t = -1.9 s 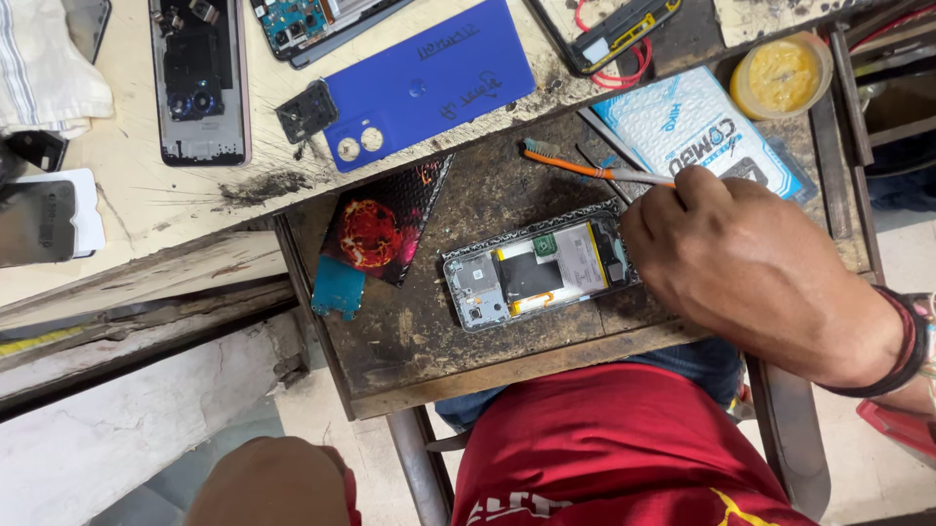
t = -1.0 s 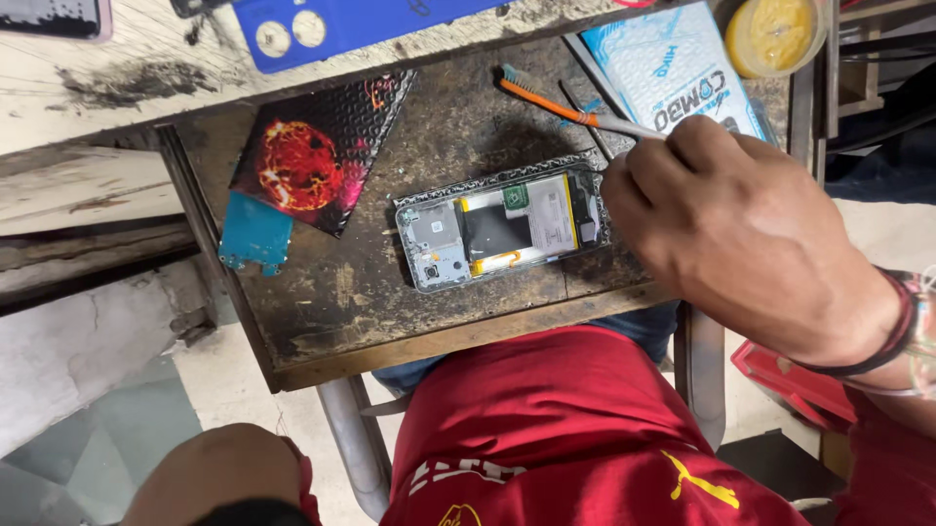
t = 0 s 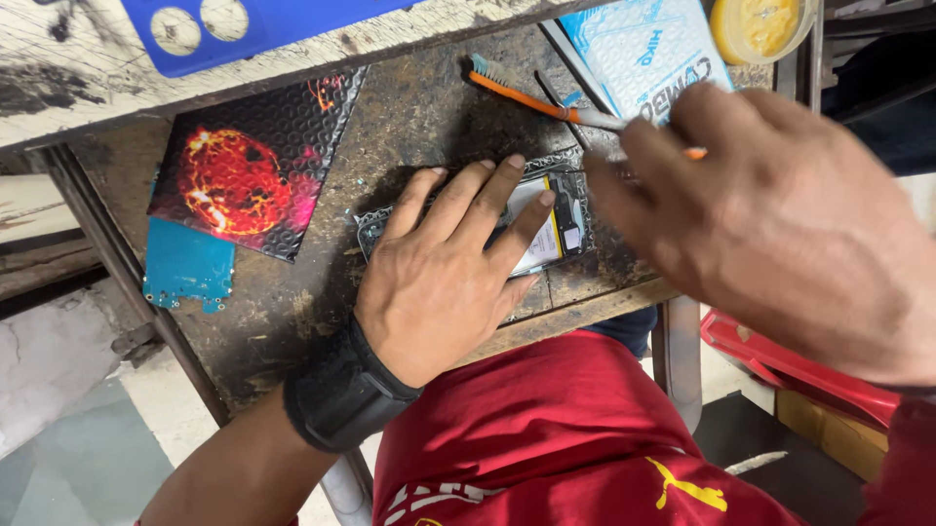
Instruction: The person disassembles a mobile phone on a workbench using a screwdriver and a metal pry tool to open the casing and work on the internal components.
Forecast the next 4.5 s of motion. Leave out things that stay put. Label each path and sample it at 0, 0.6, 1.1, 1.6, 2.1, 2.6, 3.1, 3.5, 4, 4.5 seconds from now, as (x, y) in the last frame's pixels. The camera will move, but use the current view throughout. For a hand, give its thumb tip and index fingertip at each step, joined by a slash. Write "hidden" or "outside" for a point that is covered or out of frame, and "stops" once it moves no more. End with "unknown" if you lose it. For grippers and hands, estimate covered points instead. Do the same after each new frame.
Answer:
silver precision screwdriver: hidden (587, 168) (615, 179) (672, 202) (639, 221) (626, 233) (620, 246) stops
left hand: (533, 284)/(541, 193) (530, 278)/(539, 190) (540, 278)/(533, 194) (539, 189)/(540, 190) (547, 173)/(539, 172) (549, 177)/(539, 167) (562, 185)/(556, 169) (398, 229)/(396, 223) (381, 97)/(366, 98) (367, 134)/(387, 92)
right hand: (669, 200)/(623, 160) (657, 196)/(625, 156) (670, 209)/(611, 177) (666, 205)/(675, 179) (636, 226)/(650, 212) (624, 235)/(628, 222) (613, 250)/(618, 230) (618, 247)/(625, 231) (620, 245)/(626, 234) (626, 247)/(627, 230)

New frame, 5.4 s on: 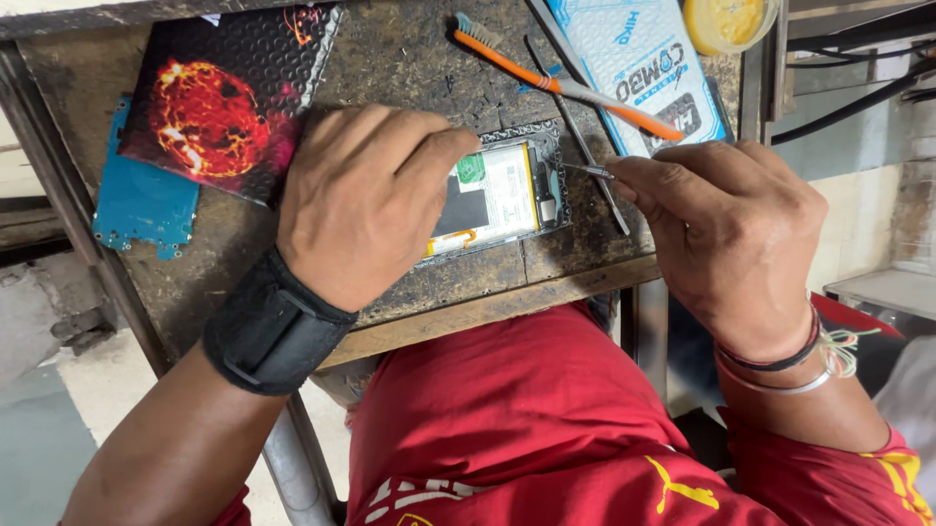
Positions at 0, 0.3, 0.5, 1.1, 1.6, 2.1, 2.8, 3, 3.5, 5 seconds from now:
silver precision screwdriver: (608, 175) (594, 173) (581, 166) (573, 164) (588, 157) (589, 165) (582, 165) (606, 158) (600, 160) (596, 135)
left hand: (441, 171)/(460, 144) (447, 178)/(462, 153) (446, 183)/(460, 155) (449, 184)/(454, 161) (442, 188)/(447, 169) (442, 185)/(447, 169) (447, 188)/(448, 168) (444, 188)/(448, 168) (447, 188)/(448, 172) (532, 170)/(523, 156)
right hand: (628, 183)/(624, 160) (615, 179)/(606, 159) (620, 172)/(604, 163) (637, 171)/(640, 160) (620, 190)/(579, 157) (623, 192)/(586, 169) (615, 184)/(588, 160) (621, 186)/(578, 157) (621, 188)/(573, 168) (606, 152)/(619, 124)

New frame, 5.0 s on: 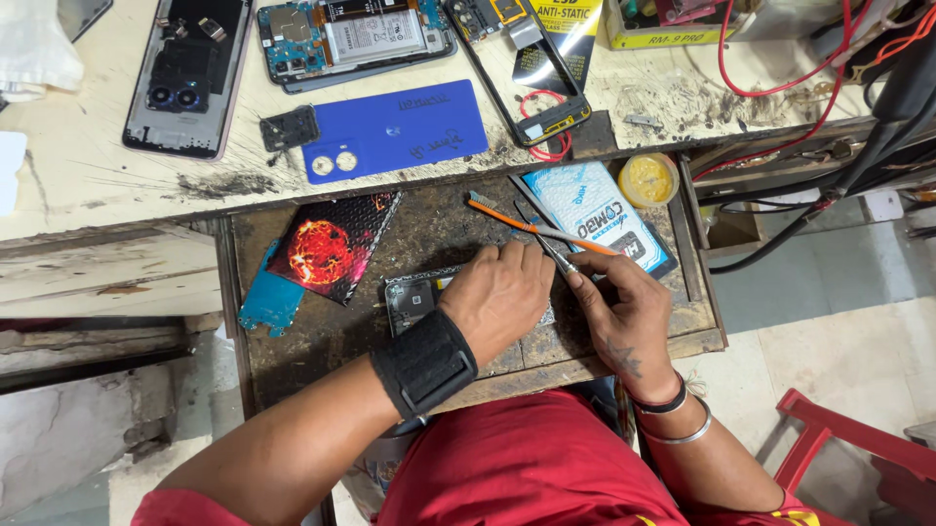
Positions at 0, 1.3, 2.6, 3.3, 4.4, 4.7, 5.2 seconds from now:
silver precision screwdriver: (565, 263) (563, 266) (569, 282) (562, 288) (539, 283) (543, 282) (558, 278)
left hand: (526, 286)/(519, 277) (526, 287)/(521, 280) (494, 281)/(500, 266) (499, 291)/(506, 275) (499, 285)/(501, 277) stops
right hand: (573, 274)/(578, 257) (572, 276)/(576, 262) (568, 294)/(580, 276) (573, 290)/(575, 276) (577, 294)/(537, 277) (577, 291)/(555, 279) (579, 299)/(551, 287)

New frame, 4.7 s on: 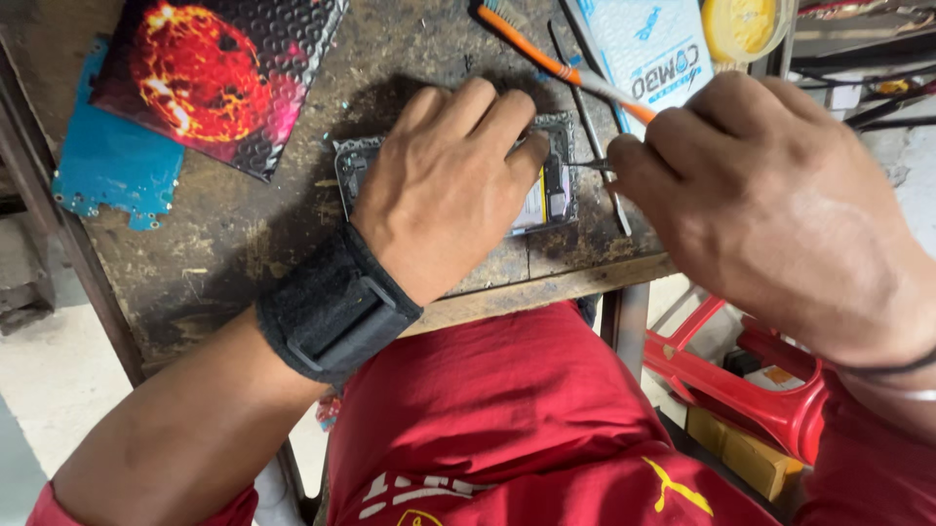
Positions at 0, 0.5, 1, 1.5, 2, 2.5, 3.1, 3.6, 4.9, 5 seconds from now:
silver precision screwdriver: (601, 165) (635, 162) (669, 169) (672, 177) (662, 176) (654, 177) (656, 183) (643, 178) (603, 211) (600, 209)
black bubble envelope with red fireball print: (219, 64) (219, 64) (219, 64) (219, 64) (219, 64) (219, 64) (219, 64) (155, 34) (123, 19) (123, 19)
left hand: (522, 168)/(521, 152) (518, 171)/(519, 155) (538, 168)/(531, 174) (557, 177)/(545, 168) (550, 174)/(534, 161) (555, 155)/(541, 156) (400, 17)/(384, 20) (350, 48)/(342, 40) (475, 251)/(476, 119) (472, 250)/(476, 120)
right hand: (657, 186)/(623, 162) (664, 201)/(620, 176) (686, 182)/(646, 158) (659, 191)/(674, 170) (642, 177)/(660, 166) (633, 175)/(657, 164) (634, 179)/(658, 168) (630, 181)/(652, 173) (603, 204)/(576, 162) (602, 198)/(576, 162)

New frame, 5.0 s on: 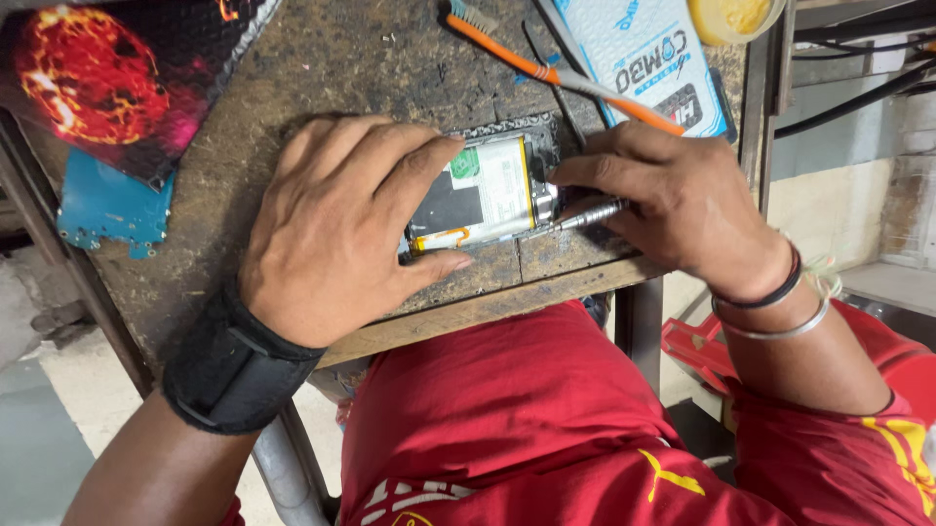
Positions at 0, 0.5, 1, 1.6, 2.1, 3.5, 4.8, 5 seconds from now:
silver precision screwdriver: (588, 218) (582, 194) (590, 198) (565, 195) (621, 203) (627, 193) (576, 195) (570, 197)
orange and white toothbrush: (560, 77) (546, 93) (553, 83) stops
right hand: (591, 206)/(559, 172) (565, 204)/(550, 175) (594, 198)/(557, 184) (592, 195)/(550, 185) (597, 198)/(584, 179) (655, 221)/(653, 188) (645, 226)/(632, 215) (634, 226)/(624, 213)

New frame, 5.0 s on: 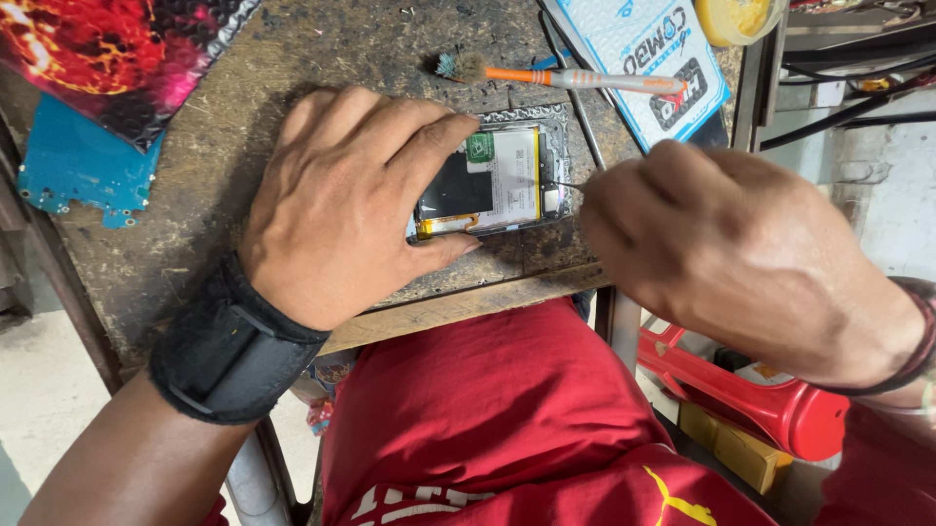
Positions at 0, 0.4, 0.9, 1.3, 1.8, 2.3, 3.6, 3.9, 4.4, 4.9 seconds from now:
silver precision screwdriver: (579, 187) (597, 184) (600, 185) (598, 193) (626, 199) (637, 196) (638, 159) (652, 165) (648, 172) (632, 171)
left hand: (462, 249)/(468, 117) (464, 251)/(467, 117) (463, 251)/(466, 122) (463, 252)/(466, 121) (465, 251)/(472, 125) (469, 254)/(476, 131) (541, 189)/(536, 184) (547, 185)/(542, 174) (534, 208)/(528, 198) (539, 212)/(527, 188)
right hand: (642, 216)/(632, 202) (645, 209)/(655, 190) (647, 209)/(648, 181) (661, 235)/(613, 195) (666, 238)/(625, 195) (658, 234)/(624, 194) (618, 163)/(638, 140) (628, 165)/(644, 143) (630, 175)/(644, 152) (615, 183)/(632, 155)

